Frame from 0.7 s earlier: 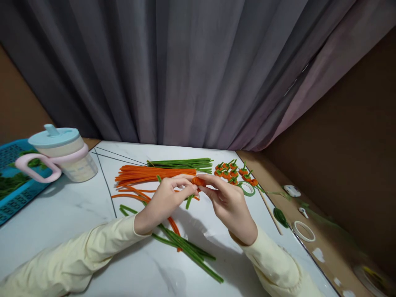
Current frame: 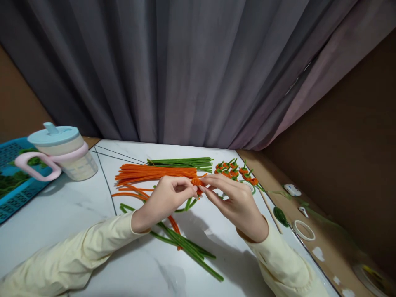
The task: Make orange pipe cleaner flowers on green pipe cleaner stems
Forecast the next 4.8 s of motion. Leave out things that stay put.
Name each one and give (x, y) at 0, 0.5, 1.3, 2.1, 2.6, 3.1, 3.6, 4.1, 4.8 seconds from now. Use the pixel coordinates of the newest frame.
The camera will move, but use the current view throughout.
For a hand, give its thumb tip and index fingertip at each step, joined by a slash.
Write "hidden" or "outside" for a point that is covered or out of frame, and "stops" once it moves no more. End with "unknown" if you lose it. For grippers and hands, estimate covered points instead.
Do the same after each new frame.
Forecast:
orange pipe cleaner flower with green stem: (197, 184) (197, 185) (194, 185) (201, 190) (207, 191) (204, 197) (194, 206) (191, 212) (209, 221)
left hand: (197, 188)/(197, 198) (195, 190)/(195, 201) (196, 188)/(194, 199) (198, 190)/(203, 190) (200, 191)/(210, 185) (193, 196)/(209, 202) (191, 204)/(202, 199) (189, 207)/(190, 208) (183, 285)/(189, 230)
right hand: (204, 188)/(199, 185) (202, 188)/(195, 182) (203, 189)/(192, 186) (209, 192)/(202, 184) (209, 193)/(202, 193) (206, 198)/(202, 201) (207, 210)/(196, 203) (202, 221)/(196, 214) (216, 219)/(213, 225)

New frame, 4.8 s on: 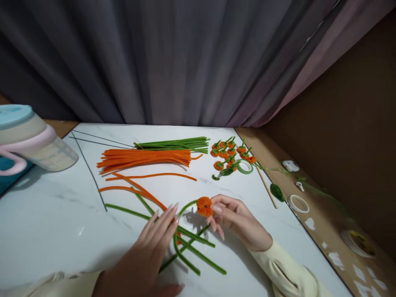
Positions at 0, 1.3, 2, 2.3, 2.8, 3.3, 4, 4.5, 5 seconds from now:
orange pipe cleaner flower with green stem: (204, 207) (192, 214) (193, 216) (193, 216) (194, 212) (193, 213) (192, 212) (198, 214) (200, 217)
loose bunch of green and orange pipe cleaners: (170, 225) (171, 183) stops
left hand: (179, 270)/(183, 217) (191, 216)/(196, 210) (193, 216)/(195, 214) (192, 217)/(196, 213) (194, 212)/(194, 208) (195, 212)/(194, 208) (195, 205)/(196, 205) (198, 211)/(203, 209) (198, 213)/(199, 216)
right hand: (213, 206)/(209, 211) (199, 211)/(195, 214) (197, 214)/(195, 216) (196, 215)/(195, 215) (199, 217)/(193, 209) (199, 217)/(191, 211) (199, 221)/(190, 212) (204, 220)/(199, 222) (203, 219)/(198, 214)

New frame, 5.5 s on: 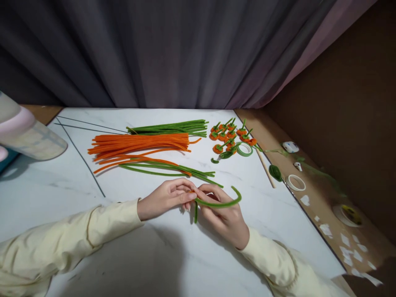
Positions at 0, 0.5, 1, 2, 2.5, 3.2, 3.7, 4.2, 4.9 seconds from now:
orange pipe cleaner flower with green stem: (197, 198) (196, 192) (194, 197) (194, 199) (191, 200) (190, 201) (183, 205) stops
white wireless earbud: (298, 166) (298, 166) (298, 166) (298, 166) (298, 166) (298, 166) hidden hidden (200, 259)
left hand: (196, 194)/(197, 193) (194, 195)/(196, 197) (194, 194)/(197, 197) (189, 197)/(198, 190) (190, 195)/(196, 194) (190, 193)/(195, 195) (190, 192)/(194, 195) (188, 188)/(192, 193) (195, 218)/(198, 226)
right hand: (203, 203)/(190, 192) (200, 198)/(194, 181) (199, 196)/(196, 191) (197, 202)/(192, 194) (199, 204)/(190, 194) (248, 183)/(246, 174) (296, 163)/(305, 170) (297, 160)/(301, 167) (203, 233)/(209, 243)

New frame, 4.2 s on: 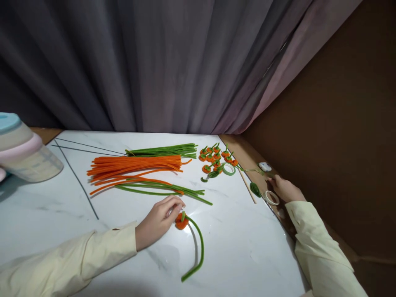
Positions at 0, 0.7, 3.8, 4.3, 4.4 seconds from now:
left hand: (181, 204)/(185, 209) (188, 225)/(190, 234) (169, 190)/(166, 212) (176, 232)/(182, 207) (178, 239)/(184, 211)
right hand: (269, 178)/(272, 184) (194, 237)/(199, 249) unknown

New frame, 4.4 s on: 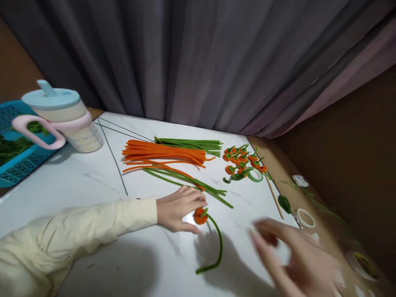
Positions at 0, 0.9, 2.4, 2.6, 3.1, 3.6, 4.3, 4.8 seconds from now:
orange pipe cleaner flower with green stem: (200, 216) (209, 210) (210, 187) (207, 165) (206, 161) (207, 165) stops
left hand: (200, 234)/(208, 208) (209, 214)/(205, 211) (206, 189)/(210, 183) (203, 170)/(207, 163) (200, 166)/(205, 159) (201, 168)/(207, 164) (202, 170)/(210, 165) (203, 170)/(211, 168)

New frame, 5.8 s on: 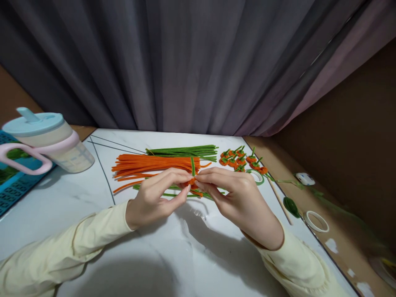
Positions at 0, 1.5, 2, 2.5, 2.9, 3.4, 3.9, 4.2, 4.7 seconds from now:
left hand: (187, 186)/(194, 183) (189, 192)/(196, 193) (188, 192)/(194, 194) (189, 194)/(198, 185) (188, 191)/(195, 182) (192, 180)/(188, 174) (192, 182)/(185, 177) (189, 173)/(189, 168) (190, 177)/(192, 174)
right hand: (204, 181)/(193, 188) (202, 187)/(197, 194) (206, 192)/(197, 197) (205, 188)/(193, 193) (205, 192)/(184, 187) (195, 190)/(182, 181) (191, 189)/(184, 190) (194, 181)/(191, 169) (197, 193)/(195, 172)

